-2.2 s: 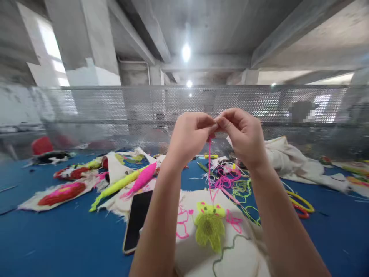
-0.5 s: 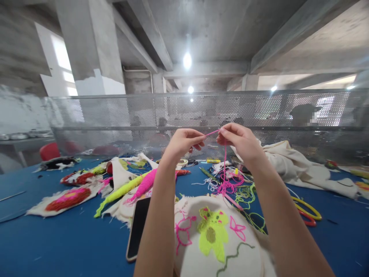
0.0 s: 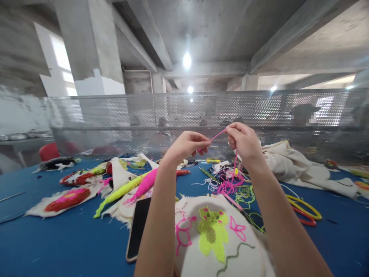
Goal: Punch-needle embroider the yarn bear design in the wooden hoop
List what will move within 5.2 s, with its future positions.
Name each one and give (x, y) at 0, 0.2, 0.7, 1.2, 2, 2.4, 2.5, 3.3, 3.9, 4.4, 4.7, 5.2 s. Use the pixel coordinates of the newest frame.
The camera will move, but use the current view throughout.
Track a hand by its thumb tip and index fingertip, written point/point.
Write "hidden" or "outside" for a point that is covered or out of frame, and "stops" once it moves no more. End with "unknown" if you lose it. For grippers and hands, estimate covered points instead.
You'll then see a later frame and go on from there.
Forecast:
pink yarn strand: (236, 158) (235, 158) (240, 156) (241, 156) (243, 156) (243, 156) (242, 156) (242, 156) (242, 156) (239, 156) (237, 157) (230, 165)
left hand: (212, 143)/(212, 146) (212, 145)/(213, 145) (212, 144)/(211, 147) (212, 144)/(211, 147) (211, 136)/(208, 139) (210, 136)/(207, 140) (206, 137)/(206, 141) (210, 139)/(210, 142) (206, 139)/(210, 142) (199, 134)/(204, 135) (201, 149)/(207, 152) (198, 126)/(201, 126)
right hand: (226, 129)/(226, 133) (228, 129)/(228, 132) (236, 126)/(236, 130) (238, 126)/(238, 129) (239, 125)/(239, 128) (239, 125)/(239, 128) (237, 126)/(237, 130) (239, 124)/(239, 127) (240, 125)/(240, 127) (234, 130)/(234, 134) (230, 128)/(230, 132) (213, 144)/(213, 148)

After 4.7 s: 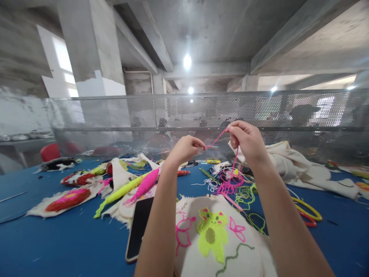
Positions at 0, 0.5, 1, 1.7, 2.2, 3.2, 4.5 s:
pink yarn strand: (236, 158) (229, 165) (189, 149) (187, 152) (199, 151) (255, 178) (243, 187)
pink punch needle pen: (232, 202) (232, 202) (232, 202) (232, 202) (232, 202) (246, 206) (207, 155)
left hand: (201, 149)/(206, 152) (197, 126)/(200, 127) (181, 125)/(182, 124) (177, 126)/(178, 124) (183, 128)/(183, 125) (242, 212)/(239, 204) (197, 150)/(199, 151)
right hand: (229, 129)/(229, 133) (213, 145)/(212, 149) (191, 160)/(186, 158) (192, 165)/(186, 166) (203, 162)/(207, 163) (254, 177)/(254, 179) (251, 182)/(252, 185)

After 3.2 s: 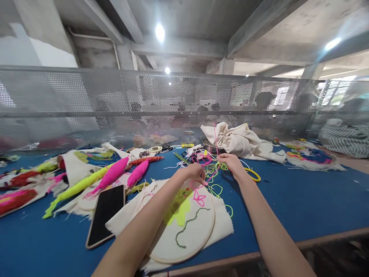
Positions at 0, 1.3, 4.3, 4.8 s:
pink yarn strand: (217, 158) (207, 166) (187, 169) (186, 172)
pink punch needle pen: (203, 182) (171, 140) (140, 162) (146, 166)
left hand: (205, 186)/(203, 181) (166, 137)/(168, 137) (139, 158)/(143, 156) (151, 161)/(155, 163)
right hand: (215, 157)/(216, 159) (214, 161)/(214, 164) (196, 172)/(198, 175) (193, 178)/(194, 180)

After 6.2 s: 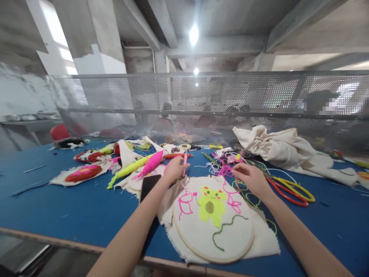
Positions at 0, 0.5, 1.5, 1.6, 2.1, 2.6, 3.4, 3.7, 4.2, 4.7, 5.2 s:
pink punch needle pen: (185, 162) (202, 163) (209, 170) (210, 171) (213, 176) (213, 180) stops
left hand: (191, 164)/(185, 162) (204, 158)/(208, 160) (211, 178)/(213, 178) (210, 175)/(211, 176) (215, 180)/(214, 181) (211, 183)/(212, 187) (208, 187)/(211, 192) (207, 186)/(211, 188) stops
right hand: (232, 171)/(234, 174) (218, 181)/(221, 183) (228, 174)/(223, 170) (226, 177)/(222, 175) (221, 180)/(219, 181) (219, 183)/(217, 185) stops

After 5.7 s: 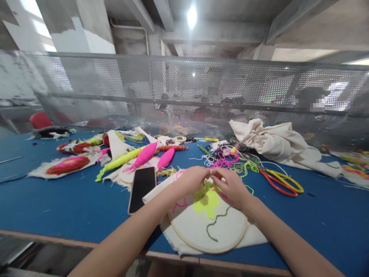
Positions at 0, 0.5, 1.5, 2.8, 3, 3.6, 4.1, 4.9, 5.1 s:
pink punch needle pen: (208, 174) (208, 174) (209, 175) (208, 173) (208, 173) (205, 171) (202, 166) (204, 165) (206, 167)
left hand: (202, 179)/(205, 182) (202, 179)/(208, 177) (202, 178)/(204, 183) (202, 177)/(205, 179) (201, 178)/(203, 180) (203, 173)/(205, 176) (200, 168)/(202, 171) (206, 165)/(208, 167) (210, 168)/(213, 170)
right hand: (213, 177)/(211, 180) (213, 175)/(211, 180) (213, 179)/(212, 182) (212, 177)/(211, 178) (213, 178)/(211, 180) (218, 174)/(216, 177) (221, 168)/(218, 162) (219, 169)/(217, 165) (214, 178)/(208, 162)

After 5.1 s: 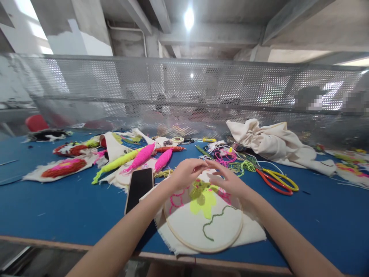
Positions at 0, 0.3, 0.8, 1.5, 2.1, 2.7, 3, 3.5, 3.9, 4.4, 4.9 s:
pink yarn strand: (219, 163) (185, 172) (182, 172) (205, 172) (210, 175) (213, 166) (212, 169) (213, 175) (215, 172) (212, 176) (213, 177)
pink punch needle pen: (203, 167) (208, 175) (220, 194) (220, 165) (221, 172) (206, 177) (206, 177) (199, 178) (199, 177) (202, 177) (203, 177)
left hand: (206, 168)/(210, 170) (220, 188)/(224, 189) (215, 180)/(219, 178) (196, 161)/(195, 165) (203, 169)/(201, 172) (213, 180)/(205, 180) (206, 179)/(202, 182) (205, 182)/(203, 185) (207, 181)/(203, 185) (211, 179)/(205, 184) (211, 181)/(203, 183)

